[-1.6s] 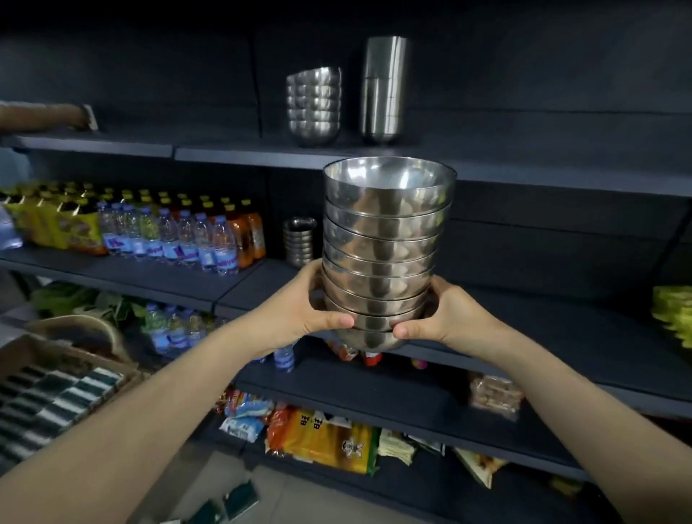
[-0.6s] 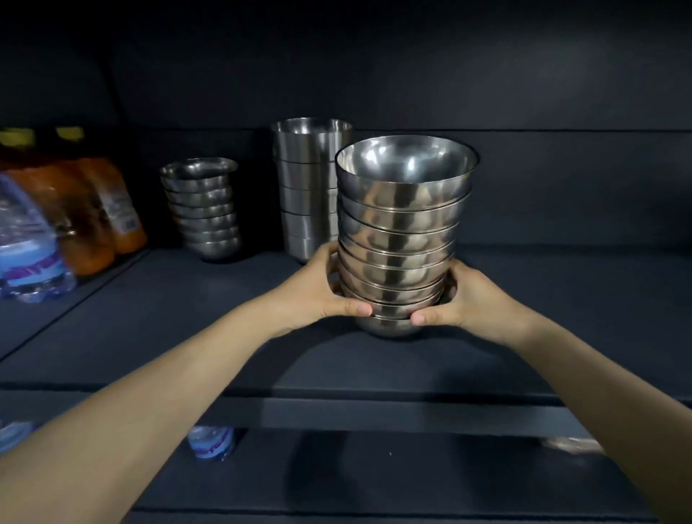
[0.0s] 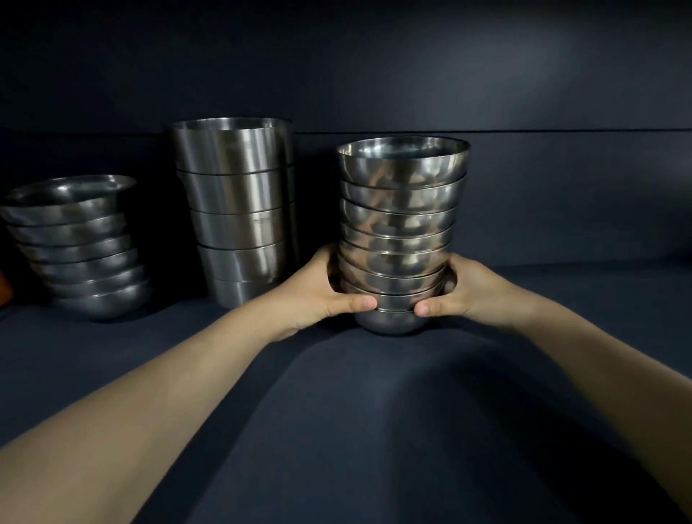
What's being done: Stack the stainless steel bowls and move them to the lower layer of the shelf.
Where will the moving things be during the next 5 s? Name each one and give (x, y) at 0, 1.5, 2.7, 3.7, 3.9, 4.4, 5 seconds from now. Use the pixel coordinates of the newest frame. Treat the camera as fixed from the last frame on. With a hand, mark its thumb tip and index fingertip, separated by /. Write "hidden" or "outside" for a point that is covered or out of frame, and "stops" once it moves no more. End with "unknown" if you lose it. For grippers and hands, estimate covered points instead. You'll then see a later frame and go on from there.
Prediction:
tall stack of rounded steel bowls: (399, 236) (402, 220) stops
left hand: (380, 308)/(359, 246) (378, 322)/(347, 279) unknown
right hand: (415, 315)/(408, 268) (446, 319)/(463, 281) unknown

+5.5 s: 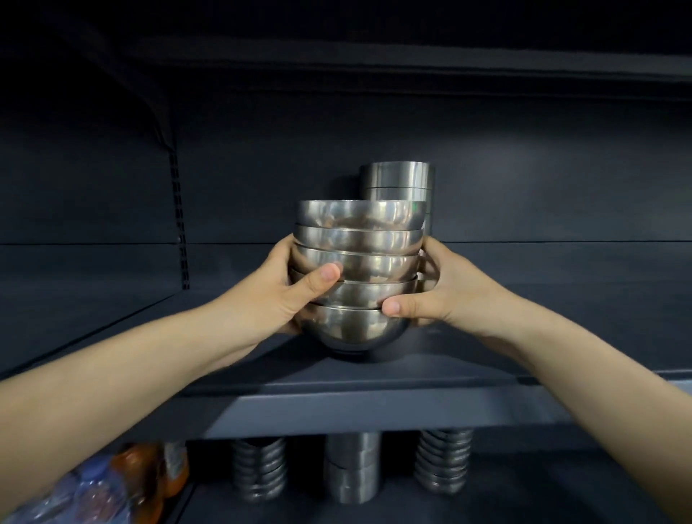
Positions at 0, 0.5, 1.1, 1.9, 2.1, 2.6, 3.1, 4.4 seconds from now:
short stack of five rounded steel bowls: (358, 276) outside outside outside outside (551, 471) (530, 452) (530, 447)
left hand: (341, 261)/(331, 242) outside/(566, 306) unknown
right hand: (383, 314)/(383, 256) outside unknown

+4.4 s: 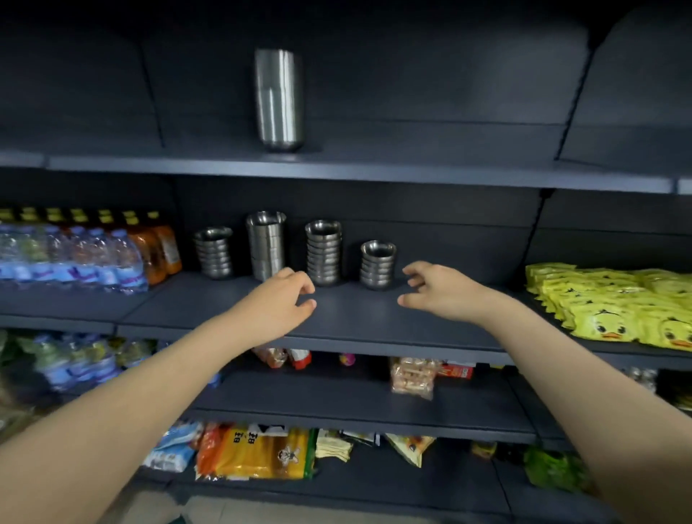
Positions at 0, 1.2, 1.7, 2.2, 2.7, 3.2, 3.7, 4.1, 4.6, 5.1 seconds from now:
stack of straight-sided steel bowls: (279, 99) (279, 99) (279, 99) (279, 99) (262, 92) (251, 84) (258, 63) (314, 32) (394, 55) (504, 215)
left hand: (317, 301)/(316, 290) (223, 116)/(219, 110) (243, 127)/(240, 120) (262, 131)/(256, 119) (275, 135)/(269, 117) (270, 129)/(267, 114) (274, 115)/(273, 96) (319, 106)/(312, 87) (379, 168)/(351, 116) (460, 303)/(413, 236)
right hand: (395, 298)/(401, 269) (302, 103)/(308, 80) (292, 137)/(300, 123) (290, 136)/(309, 118) (282, 138)/(298, 122) (270, 129)/(294, 118) (286, 122)/(302, 103) (332, 109)/(344, 84) (395, 175)/(407, 126) (479, 311)/(491, 241)

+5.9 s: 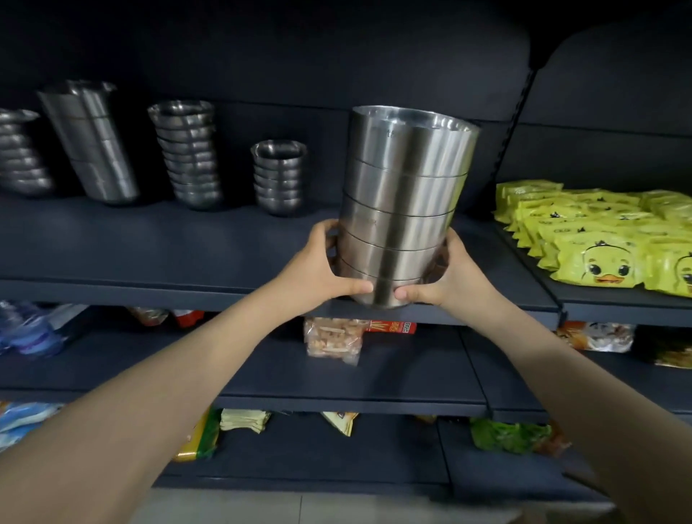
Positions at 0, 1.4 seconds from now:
stack of straight-sided steel bowls: (398, 207) (375, 165)
left hand: (374, 284)/(342, 219) (360, 207)/(340, 174)
right hand: (391, 298)/(423, 223) (377, 212)/(388, 174)

